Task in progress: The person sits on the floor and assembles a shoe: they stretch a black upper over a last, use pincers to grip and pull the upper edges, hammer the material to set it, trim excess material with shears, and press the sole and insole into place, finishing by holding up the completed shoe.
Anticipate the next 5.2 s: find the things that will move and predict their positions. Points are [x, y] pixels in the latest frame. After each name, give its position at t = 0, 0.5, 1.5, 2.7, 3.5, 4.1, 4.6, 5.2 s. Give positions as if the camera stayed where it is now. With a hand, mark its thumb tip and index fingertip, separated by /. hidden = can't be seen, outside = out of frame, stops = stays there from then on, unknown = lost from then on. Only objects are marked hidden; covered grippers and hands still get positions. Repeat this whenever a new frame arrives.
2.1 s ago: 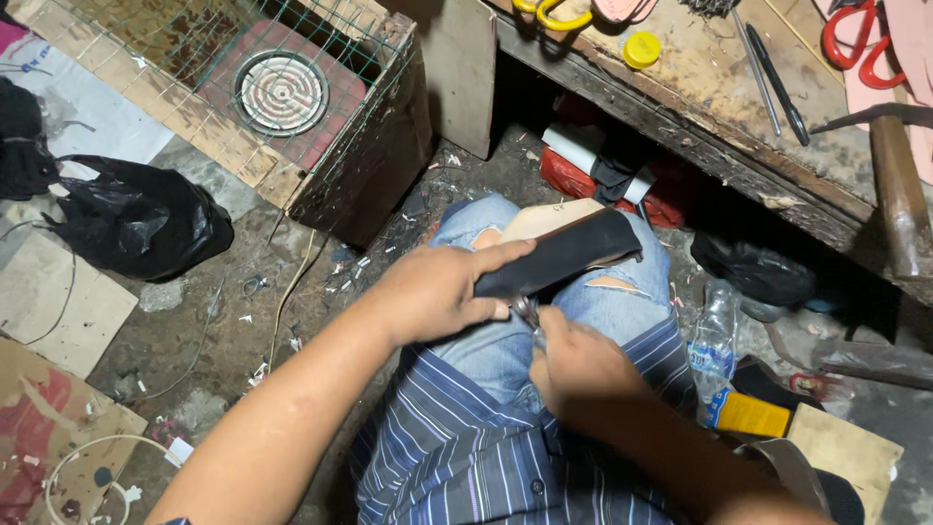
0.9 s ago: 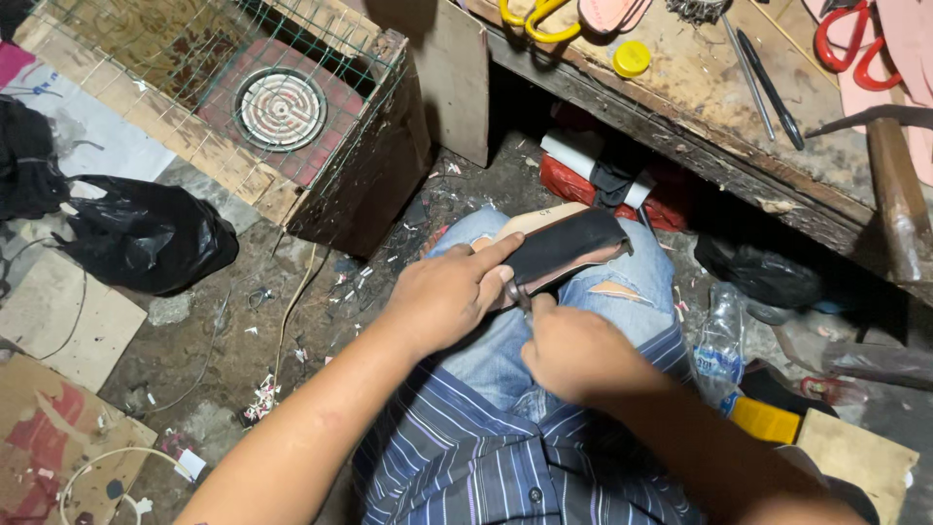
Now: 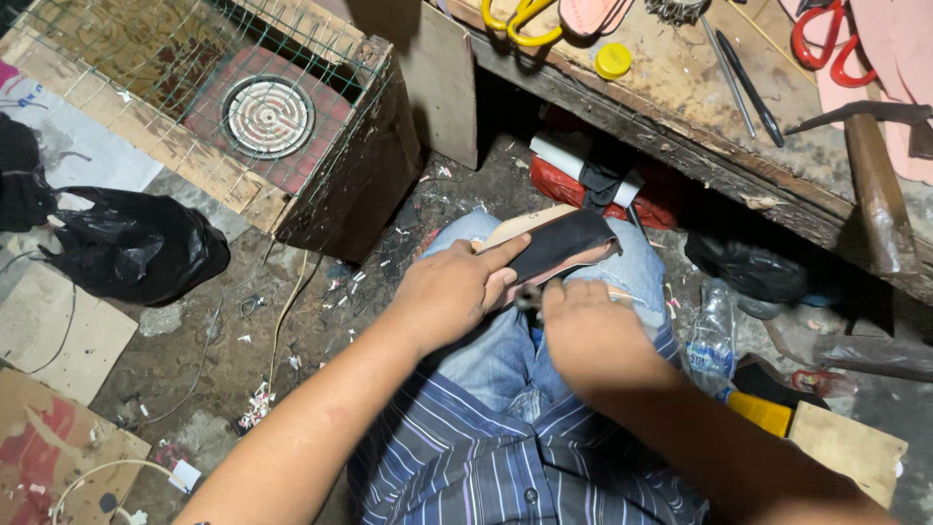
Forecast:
black shoe on a wooden last: [548, 245] [551, 244] [556, 240] [557, 239] [545, 244] [532, 284] [533, 283] [525, 283]
metal lasting pincers: [532, 302] [535, 292] [558, 277] [578, 299] [610, 407] stops
wooden-handled cobbler's hammer: [872, 169] [872, 169] [872, 169] [872, 169] [862, 168] [730, 321] [595, 315] [604, 318]
left hand: [510, 277]/[525, 236] [518, 274]/[528, 232] [526, 273]/[535, 225] [541, 263]/[524, 218] [519, 287]/[500, 217] [495, 309]/[496, 283] [503, 306]/[499, 283] [505, 310]/[488, 269]
right hand: [564, 328]/[561, 298] [570, 320]/[572, 308] [588, 308]/[586, 290] [567, 337]/[562, 301] [824, 247]/[893, 223] [682, 338]/[693, 320] [589, 340]/[609, 322] [587, 346]/[600, 322]

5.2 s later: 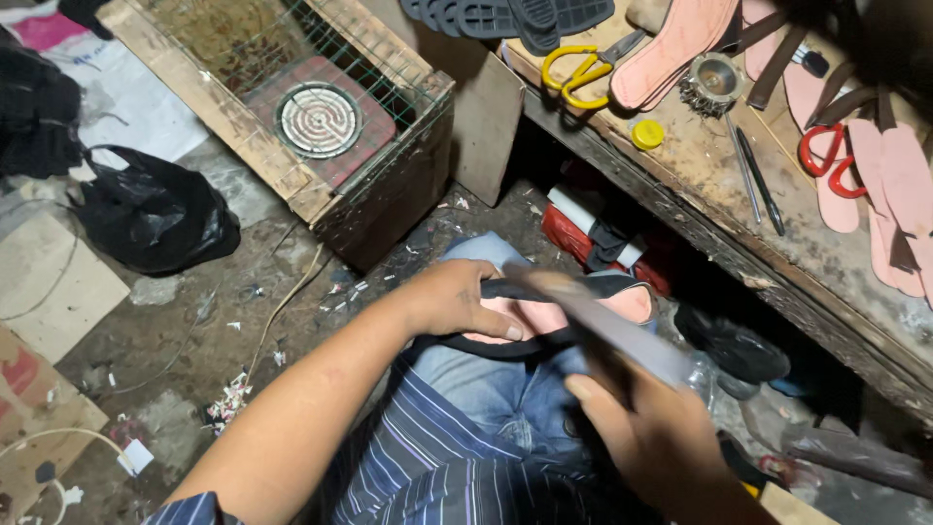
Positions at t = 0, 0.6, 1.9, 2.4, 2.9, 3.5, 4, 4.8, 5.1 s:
black shoe on a wooden last: [532, 316] [523, 275] [527, 269] [515, 258] [540, 272] [474, 319] [473, 269] [538, 290] [535, 321]
wooden-handled cobbler's hammer: [609, 357] [615, 316] [620, 297] [745, 284] [861, 270] [867, 284] stops
left hand: [511, 337]/[498, 298] [484, 314]/[489, 259] [474, 322]/[476, 261] [471, 312]/[461, 261] [485, 327]/[501, 300] [441, 259]/[505, 267] [416, 215]/[492, 219] [527, 303]/[542, 257] [509, 285]/[559, 276]
right hand: [583, 386]/[598, 366] [609, 362]/[629, 309] [627, 347]/[644, 299] [735, 326]/[766, 283] [788, 300]/[827, 281] [581, 419]/[579, 388] [640, 489]/[644, 452] [628, 326]/[591, 334] [574, 358]/[551, 346]

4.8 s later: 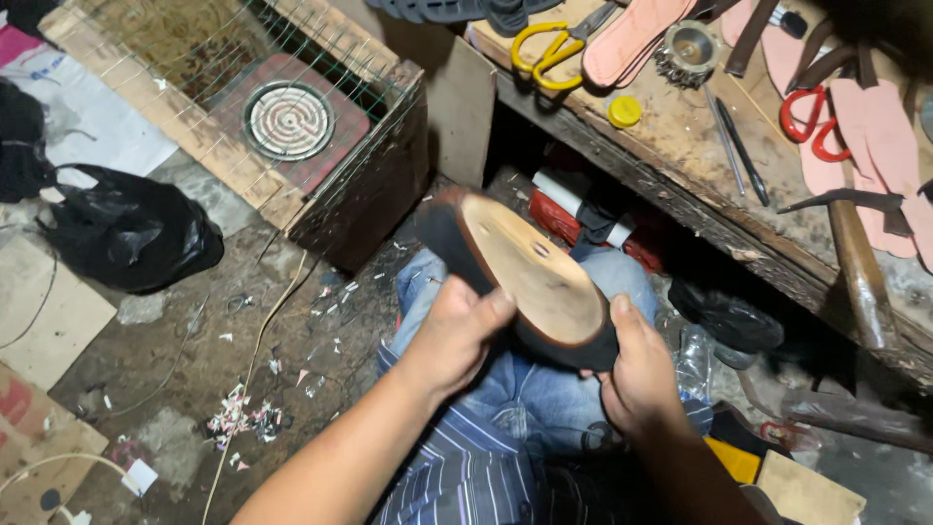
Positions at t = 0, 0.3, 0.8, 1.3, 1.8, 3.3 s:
black shoe on a wooden last: [525, 280] [524, 312] [530, 349] [558, 396] [508, 329] [488, 340]
left hand: [511, 296]/[525, 247] [492, 279]/[544, 265] [500, 298]/[561, 304] [539, 385]/[600, 382] [471, 309]/[543, 303] [472, 214]/[486, 241]
right hand: [619, 309]/[582, 319] [566, 346]/[543, 335] [558, 328]/[576, 223] [588, 347]/[566, 298] [568, 387]/[578, 253] [575, 305]/[579, 267]

